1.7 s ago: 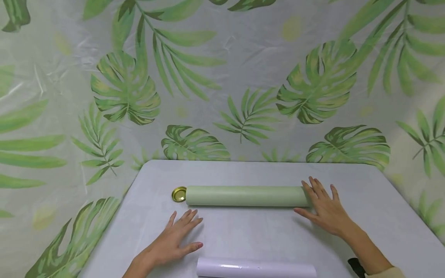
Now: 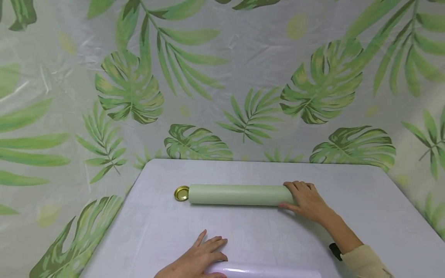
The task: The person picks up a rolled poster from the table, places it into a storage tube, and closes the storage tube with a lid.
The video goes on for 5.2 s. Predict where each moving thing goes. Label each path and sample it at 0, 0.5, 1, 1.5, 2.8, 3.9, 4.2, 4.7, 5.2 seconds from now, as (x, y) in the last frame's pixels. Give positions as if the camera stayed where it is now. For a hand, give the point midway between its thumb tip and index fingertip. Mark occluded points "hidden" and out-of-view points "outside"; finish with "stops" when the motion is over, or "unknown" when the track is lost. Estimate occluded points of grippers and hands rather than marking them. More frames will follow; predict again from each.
light green storage tube: (252, 195) (252, 195) (251, 194) (251, 194) (280, 193) (298, 202) (295, 204) (292, 205) (284, 206)
rolled lavender poster: (261, 271) (261, 272) (261, 272) (259, 270) (209, 220) (176, 200) (179, 202) (183, 203) (182, 205)
left hand: (230, 266) (229, 266) (230, 264) (228, 263) (183, 226) (153, 207) (156, 207) (159, 206) (165, 206)
right hand: (284, 194) (282, 194) (281, 195) (280, 195) (318, 198) (341, 210) (337, 211) (335, 210) (326, 211)

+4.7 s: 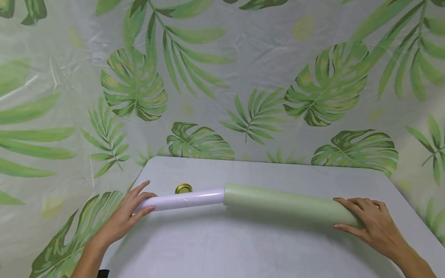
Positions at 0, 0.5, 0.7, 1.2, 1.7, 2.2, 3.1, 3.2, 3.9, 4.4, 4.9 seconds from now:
light green storage tube: (293, 205) (285, 207) (282, 207) (272, 209) (271, 211) (270, 212) (262, 215) stops
rolled lavender poster: (185, 200) (184, 202) (182, 203) (181, 206) (180, 207) (180, 208) (182, 210) (182, 209) (184, 208) (183, 209) (184, 206)
left hand: (161, 203) (167, 203) (167, 203) (175, 204) (175, 205) (177, 206) (187, 207) (188, 207) (194, 207) (191, 204) (179, 192)
right hand: (336, 212) (327, 212) (324, 212) (314, 212) (313, 213) (312, 214) (304, 217) stops

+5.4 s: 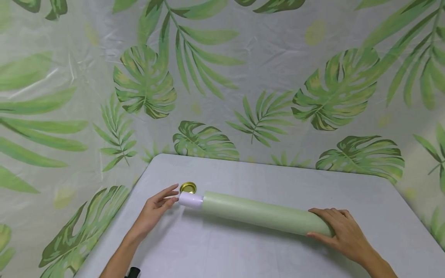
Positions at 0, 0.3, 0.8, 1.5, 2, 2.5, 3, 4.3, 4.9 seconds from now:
left hand: (180, 191) (184, 195) (185, 196) (191, 197) (196, 199) (198, 200) (198, 201) (186, 189) (190, 191)

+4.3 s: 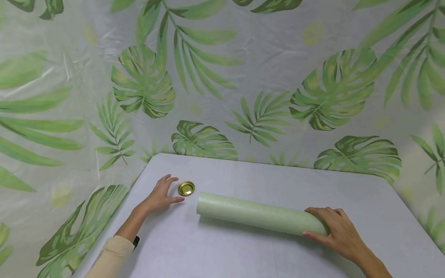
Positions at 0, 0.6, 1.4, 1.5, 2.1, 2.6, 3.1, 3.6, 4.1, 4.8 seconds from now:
light green storage tube: (263, 215) (264, 214) (266, 211) (266, 211) (268, 209) (267, 208) (266, 207) (264, 206) stops
round gold lid: (186, 188) (186, 189) (183, 189) (183, 189) (187, 183) (193, 188) (197, 189) stops
left hand: (185, 188) (189, 190) (186, 191) (186, 191) (191, 185) (195, 191) (199, 192) stops

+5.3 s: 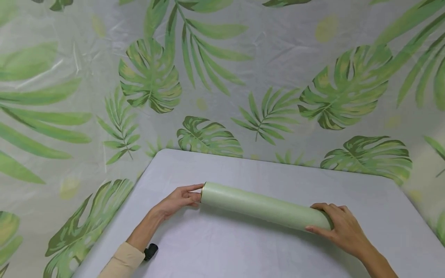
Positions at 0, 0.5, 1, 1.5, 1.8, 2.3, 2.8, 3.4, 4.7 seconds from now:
right hand: (310, 217) (310, 217) (308, 215) (307, 216) (308, 215) (304, 216) (323, 210) (324, 207) (314, 206)

